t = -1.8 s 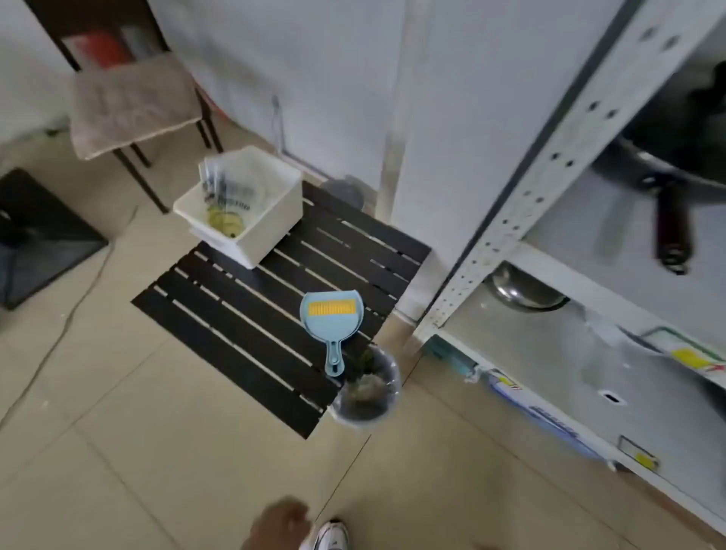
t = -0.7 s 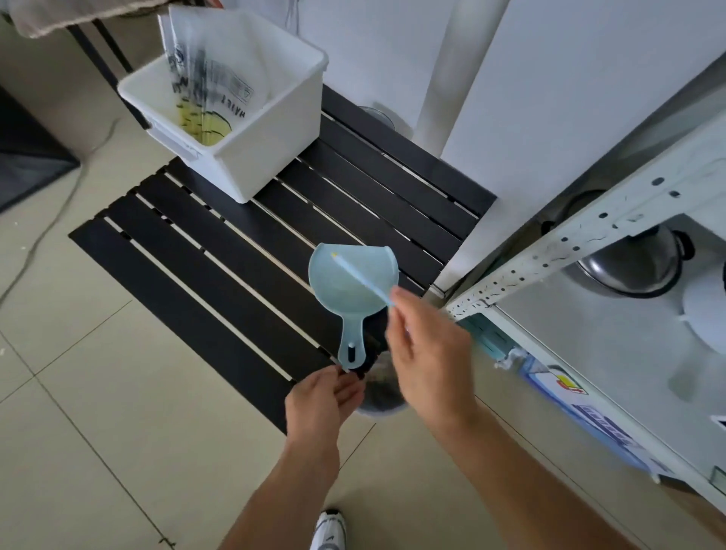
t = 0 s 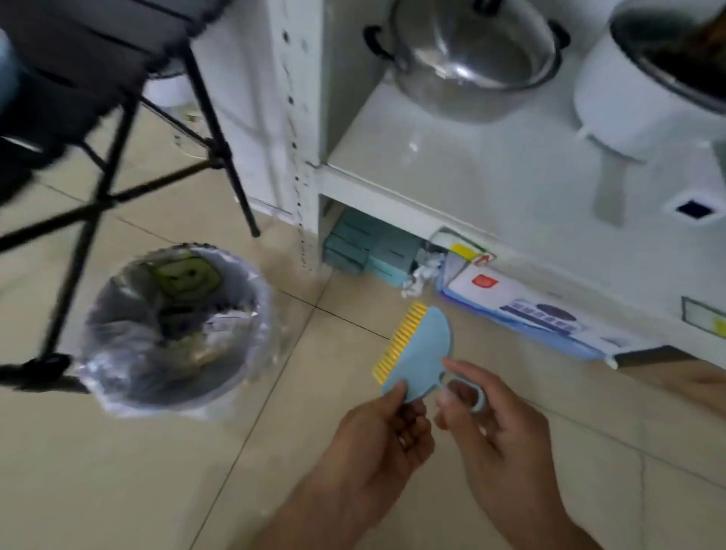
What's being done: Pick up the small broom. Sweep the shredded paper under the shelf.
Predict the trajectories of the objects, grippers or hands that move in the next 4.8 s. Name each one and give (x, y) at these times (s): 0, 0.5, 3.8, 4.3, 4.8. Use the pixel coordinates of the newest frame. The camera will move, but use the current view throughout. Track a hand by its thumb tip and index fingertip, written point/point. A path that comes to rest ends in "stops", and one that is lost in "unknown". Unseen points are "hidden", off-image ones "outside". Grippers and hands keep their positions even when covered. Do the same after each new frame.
small blue broom with yellow bristles: (420, 354) (436, 278) hidden (402, 306) (374, 328)
shredded paper scraps: (422, 273) (415, 283) hidden (378, 337) (377, 343)
left hand: (413, 387)/(428, 397) (494, 197)/(486, 199) unknown
right hand: (440, 387)/(440, 362) (435, 296)/(439, 286) unknown

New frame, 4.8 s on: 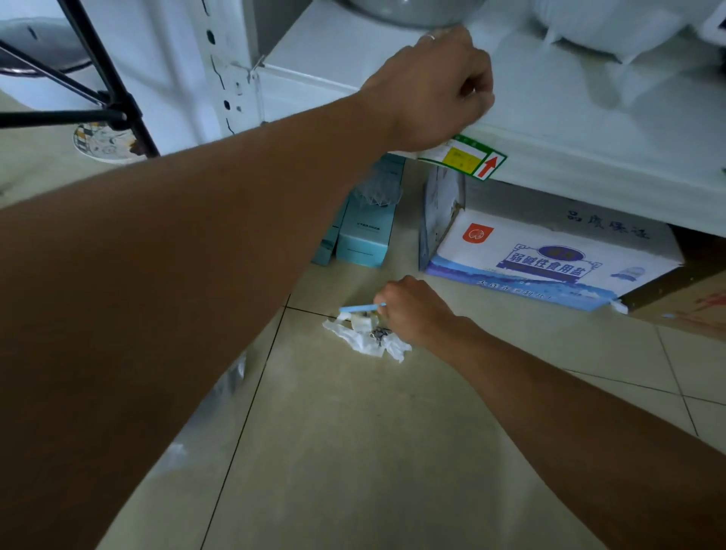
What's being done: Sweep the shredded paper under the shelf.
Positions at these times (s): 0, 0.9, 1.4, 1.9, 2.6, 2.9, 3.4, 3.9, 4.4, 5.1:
small blue broom with yellow bristles: (362, 308) (512, 359) outside (697, 269) (679, 270) (652, 276) (692, 274) (677, 271) (663, 269) (672, 306)
shredded paper scraps: (368, 337) (365, 383) stops
left hand: (487, 87)/(481, 95) (432, 324)/(434, 324) outside outside outside outside outside outside outside outside
right hand: (391, 310)/(387, 316) (546, 345)/(525, 349) outside (707, 280)/(697, 279) (697, 280)/(680, 285) (664, 283)/(657, 286) (699, 290)/(688, 289) (640, 281)/(634, 282) (678, 277)/(663, 281) (704, 308)/(689, 315)

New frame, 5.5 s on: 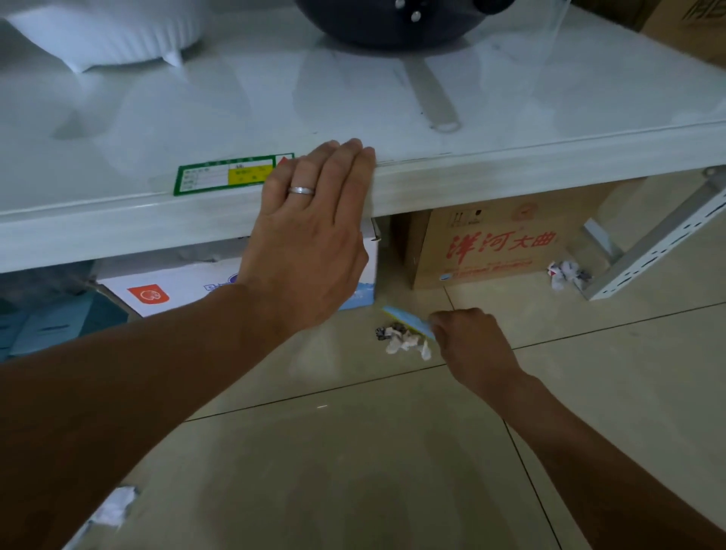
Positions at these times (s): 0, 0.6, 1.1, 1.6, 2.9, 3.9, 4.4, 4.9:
small blue broom with yellow bristles: (410, 321) (404, 342) (611, 347) (612, 241) (596, 230) (582, 250) (593, 243) (588, 260)
left hand: (352, 228)/(352, 144) (350, 246)/(355, 154) (483, 224)/(511, 148) (586, 186)/(600, 117) (594, 187)/(606, 111) stops
right hand: (445, 334)/(445, 343) (434, 359)/(424, 350) (647, 374)/(628, 388) (635, 258)/(620, 267) (624, 243)/(606, 246) (618, 254)/(603, 261) (619, 263)/(608, 257) (622, 276)/(609, 282)

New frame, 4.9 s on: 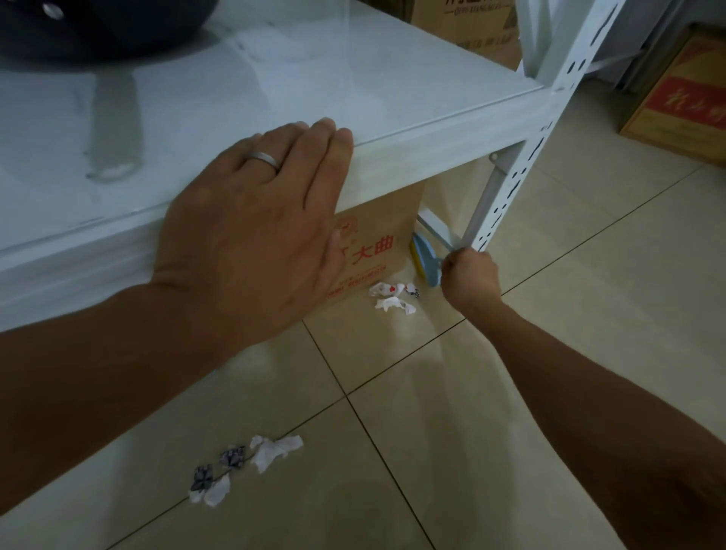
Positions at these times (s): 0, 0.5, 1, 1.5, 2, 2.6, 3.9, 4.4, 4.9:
small blue broom with yellow bristles: (425, 260) (406, 286) (396, 301) (395, 335) (367, 401) (215, 508) outside outside outside
shredded paper scraps: (240, 463) (240, 463) (240, 463) (240, 463) (258, 488) (211, 544) outside stops
left hand: (342, 217)/(329, 122) (340, 218)/(330, 115) (333, 219)/(328, 122) (325, 223)/(324, 127) (282, 293)/(300, 186) outside outside outside outside
right hand: (457, 270)/(450, 277) (436, 303)/(427, 300) (437, 319)/(428, 319) (443, 350)/(434, 355) (380, 388)/(394, 409) (215, 469)/(232, 488) outside (285, 543)/outside outside

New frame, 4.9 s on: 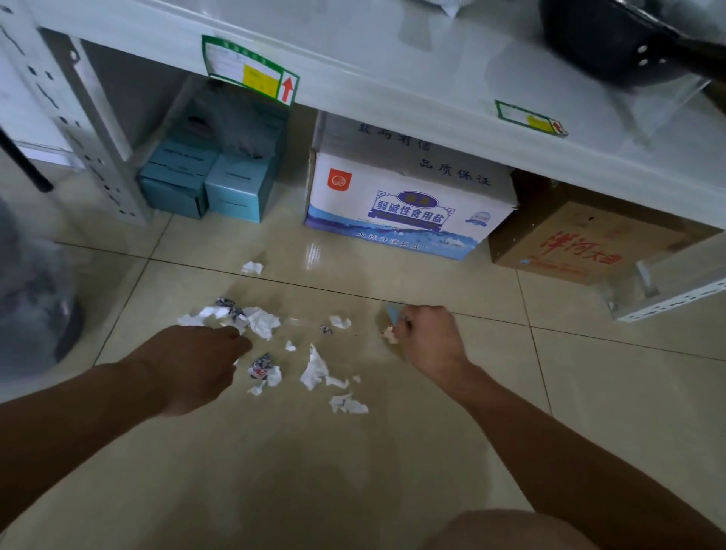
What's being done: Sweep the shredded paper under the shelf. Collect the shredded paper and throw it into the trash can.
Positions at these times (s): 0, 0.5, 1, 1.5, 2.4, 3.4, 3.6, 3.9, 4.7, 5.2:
small blue broom with yellow bristles: (394, 318) (304, 330) (216, 274) (357, 389) (302, 310) (312, 311) stops
shredded paper scraps: (284, 352) (248, 347) (228, 344) (195, 347) (195, 347) (244, 335) (248, 341) (239, 339) outside outside
left hand: (242, 359)/(262, 342) (194, 354)/(215, 336) (168, 366)/(173, 356) (160, 359)/(174, 341) (155, 352)/(166, 336) (231, 365)/(246, 316) (242, 353)/(247, 339) (228, 337)/(219, 347) outside outside
right hand: (404, 324)/(411, 338) (332, 307)/(346, 323) (256, 272)/(263, 283) (380, 366)/(392, 382) (341, 292)/(340, 305) (228, 374)/(264, 310) (242, 353)/(246, 336) (241, 344)/(241, 337) outside outside

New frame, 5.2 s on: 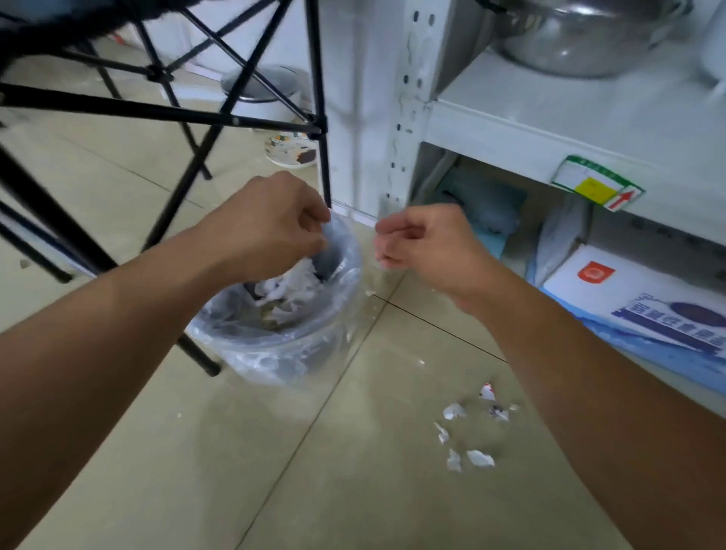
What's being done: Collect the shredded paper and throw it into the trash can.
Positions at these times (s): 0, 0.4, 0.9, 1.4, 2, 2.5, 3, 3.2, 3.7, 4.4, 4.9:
left hand: (316, 237)/(327, 224) (431, 432)/(444, 390) (457, 445)/(463, 421) (458, 453)/(471, 454) (471, 377)/(467, 373) (263, 285)/(273, 259) (411, 364)/(413, 364) (454, 452)/(456, 453) (462, 451)/(466, 452) (338, 272)/(340, 274) (259, 248)/(272, 250)
right hand: (385, 249)/(380, 238) (519, 411)/(513, 394) (503, 427)/(503, 426) (468, 460)/(468, 451) (473, 386)/(476, 375) (298, 287)/(296, 257) (478, 414)/(472, 414) (486, 475)/(488, 477) (472, 463)/(464, 460) (376, 289)/(372, 285) (326, 253)/(305, 244)

